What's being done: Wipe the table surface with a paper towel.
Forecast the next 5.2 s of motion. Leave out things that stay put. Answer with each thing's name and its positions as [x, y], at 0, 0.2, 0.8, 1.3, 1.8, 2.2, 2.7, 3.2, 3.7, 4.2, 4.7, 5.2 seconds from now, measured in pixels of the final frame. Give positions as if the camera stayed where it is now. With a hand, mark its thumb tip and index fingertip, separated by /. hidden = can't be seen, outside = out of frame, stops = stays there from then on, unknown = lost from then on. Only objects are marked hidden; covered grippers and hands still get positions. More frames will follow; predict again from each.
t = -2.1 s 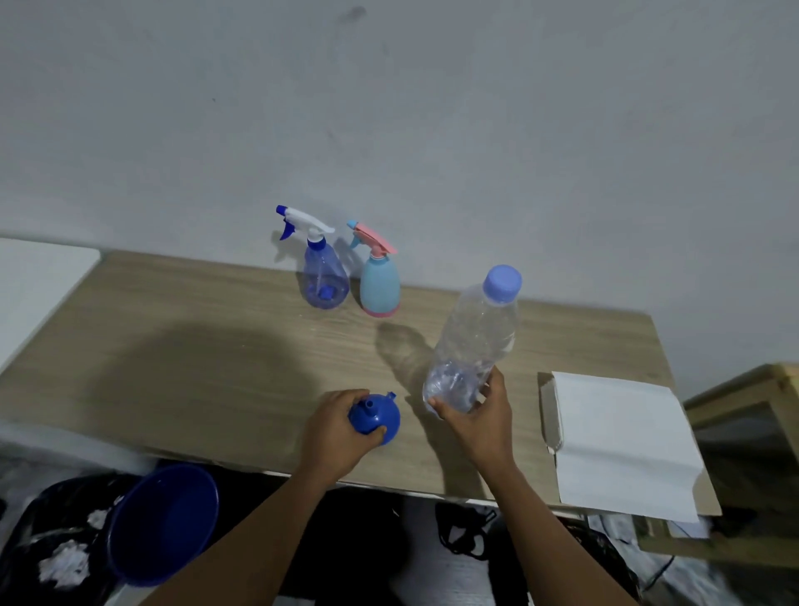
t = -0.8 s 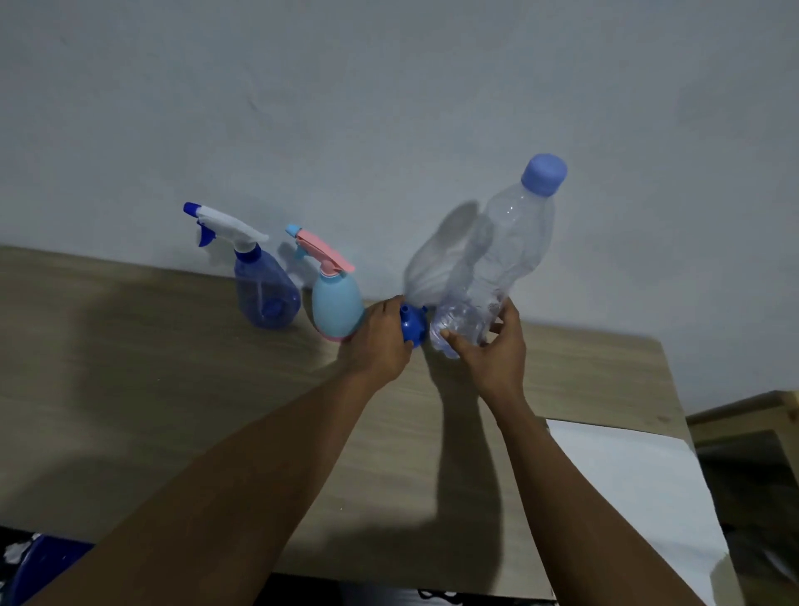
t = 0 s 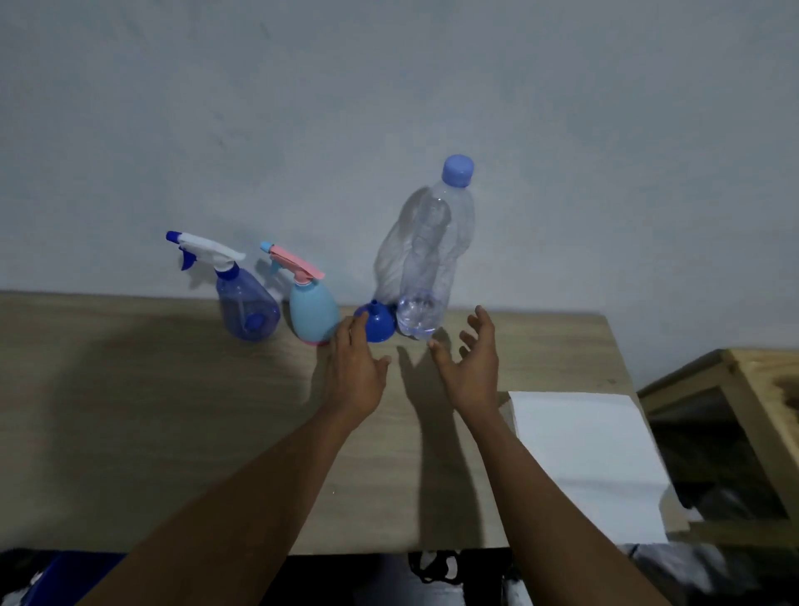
white paper towel sheet: [589, 462] [589, 462] [589, 462] [586, 470] [607, 482] [629, 449] [548, 369] [302, 362] [92, 320] [132, 401] [146, 407] [159, 407]
left hand: [389, 360]/[364, 318] [444, 403]/[424, 367] [550, 514]/[529, 500] [545, 514]/[537, 506] [571, 525]/[571, 480] [583, 442]/[582, 414] [485, 369]/[473, 323] [208, 357]/[206, 316] outside [54, 455]/[56, 413] [108, 416]/[95, 378] [132, 417]/[117, 383]
right hand: [431, 342]/[476, 309] [495, 393]/[523, 361] [662, 520]/[662, 511] [662, 522]/[668, 514] [683, 500]/[680, 487] [727, 446]/[730, 417] [656, 361]/[669, 326] [368, 336]/[363, 296] [140, 313]/[127, 273] [189, 432]/[181, 403] [134, 379]/[147, 349] [142, 386]/[157, 351]

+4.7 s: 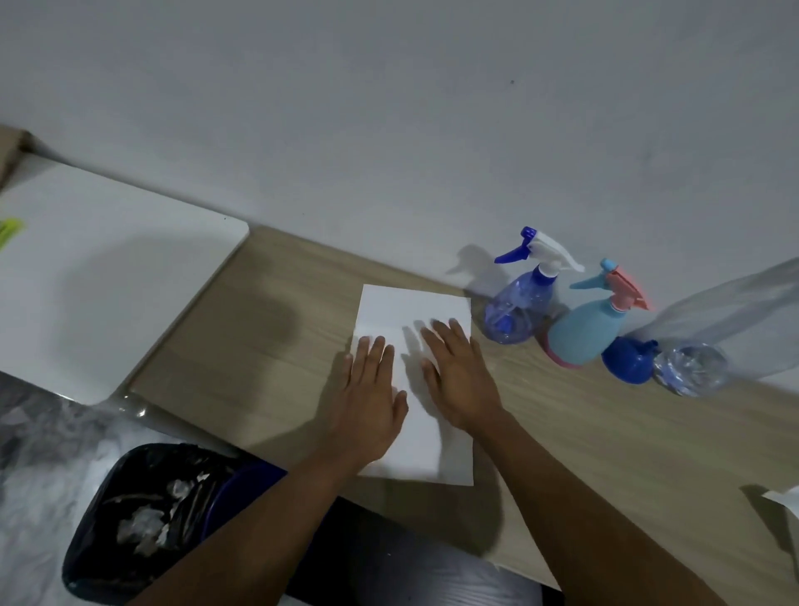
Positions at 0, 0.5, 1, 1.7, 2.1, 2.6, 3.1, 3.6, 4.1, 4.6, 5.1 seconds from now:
white paper towel sheet: [413, 382] [410, 382] [465, 412] [660, 503] [685, 528] [621, 525] [435, 438] [403, 405] [402, 407] [447, 412] [741, 509]
left hand: [402, 385]/[387, 343] [402, 388]/[387, 349] [460, 420]/[445, 382] [644, 500]/[634, 450] [667, 531]/[664, 480] [582, 540]/[584, 487] [416, 442]/[416, 397] [385, 403]/[383, 362] [365, 413]/[370, 397] [407, 391]/[408, 384] [712, 456]/[718, 443]
right hand: [424, 356]/[425, 327] [409, 360]/[414, 327] [468, 390]/[470, 355] [670, 475]/[673, 439] [698, 520]/[710, 485] [621, 530]/[636, 494] [444, 420]/[460, 387] [426, 375]/[430, 343] [430, 435]/[430, 412] [504, 418]/[492, 411] outside

